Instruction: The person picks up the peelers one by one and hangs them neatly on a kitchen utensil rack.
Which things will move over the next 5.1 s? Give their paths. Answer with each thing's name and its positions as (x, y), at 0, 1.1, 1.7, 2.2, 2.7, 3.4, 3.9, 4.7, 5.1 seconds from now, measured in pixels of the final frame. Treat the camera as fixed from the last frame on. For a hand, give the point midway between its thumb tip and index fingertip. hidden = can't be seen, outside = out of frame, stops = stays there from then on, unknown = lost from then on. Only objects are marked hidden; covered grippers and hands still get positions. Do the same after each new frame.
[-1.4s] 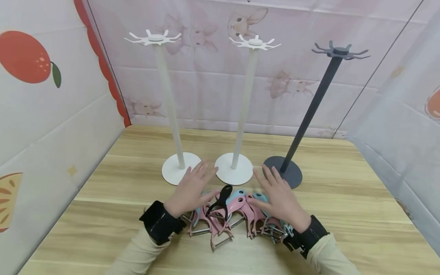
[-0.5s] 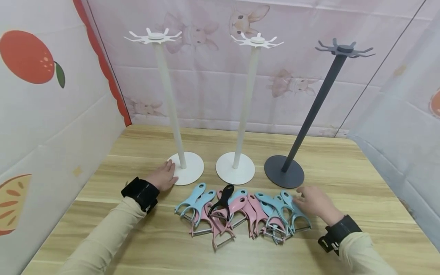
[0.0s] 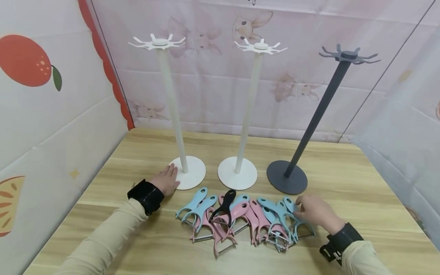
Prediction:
light blue peeler: (296, 216) (230, 139) (164, 74) (148, 70) (153, 68) (155, 71) stops
light blue peeler: (273, 208) (273, 208) (273, 208) (273, 208) (273, 208) (273, 208) (273, 208) (282, 199) (283, 195)
right hand: (291, 211) (227, 136) (163, 75) (148, 70) (157, 73) (199, 143) (248, 173) (284, 199) (284, 196)

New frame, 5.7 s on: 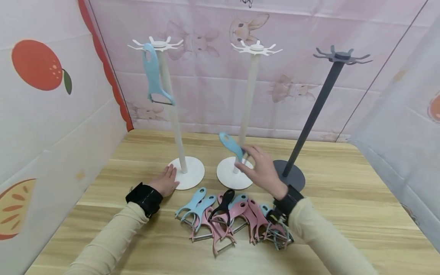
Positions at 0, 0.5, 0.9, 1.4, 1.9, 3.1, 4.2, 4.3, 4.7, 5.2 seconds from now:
light blue peeler: (235, 150) (198, 94) (170, 71) (166, 75) stops
pale blue-green peeler: hidden hidden hidden hidden hidden (281, 219) (252, 171) (246, 166) (225, 144) (205, 103)
right hand: (235, 155) (191, 104) (163, 81) (166, 92) (194, 138) (275, 207) (246, 169) (240, 164) (219, 140) (200, 102)

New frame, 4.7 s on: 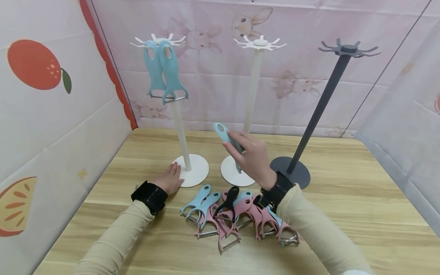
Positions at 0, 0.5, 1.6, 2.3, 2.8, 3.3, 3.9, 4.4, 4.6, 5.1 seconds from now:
pale blue-green peeler: (229, 141) (209, 100) (185, 70) stops
pink peeler: (287, 228) (287, 228) (287, 228) (287, 228) (287, 228) (287, 218) (287, 211) (269, 175) (260, 165) (228, 106)
right hand: (223, 138) (203, 99) (186, 77) (225, 138) (266, 183) (281, 212) (281, 209) (265, 175) (256, 164) (225, 106)

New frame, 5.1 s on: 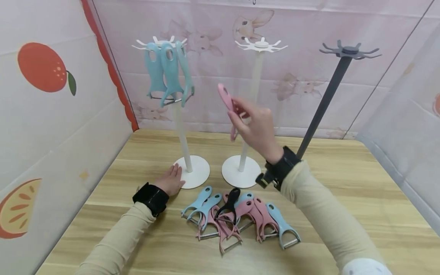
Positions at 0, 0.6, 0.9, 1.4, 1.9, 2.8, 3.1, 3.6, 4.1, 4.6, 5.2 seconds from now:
pink peeler: (229, 108) (202, 63) (189, 60) (184, 75) stops
light blue peeler: (281, 224) (281, 224) (281, 224) (281, 224) (281, 224) (281, 224) (283, 223) (286, 217) (276, 197) (247, 161) (224, 118)
right hand: (226, 107) (200, 60) (187, 55) (199, 69) (220, 112) (263, 189) (271, 212) (280, 214) (271, 193) (243, 159) (222, 117)

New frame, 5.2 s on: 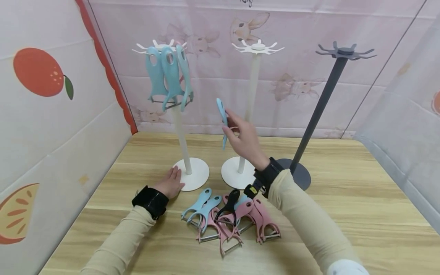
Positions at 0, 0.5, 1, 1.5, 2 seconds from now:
light blue peeler: (223, 121) (211, 96) (203, 76) (187, 57) (177, 62)
right hand: (220, 118) (210, 94) (202, 74) (187, 57) (181, 59)

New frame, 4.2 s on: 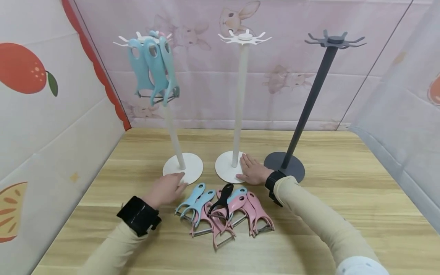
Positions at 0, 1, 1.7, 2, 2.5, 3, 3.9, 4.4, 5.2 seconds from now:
light blue peeler: (191, 199) (195, 193) (218, 134) (226, 104) (236, 71) stops
left hand: (184, 179) (191, 196) (214, 133) (222, 106) (233, 73) (235, 73) (215, 146) (207, 193) (201, 214)

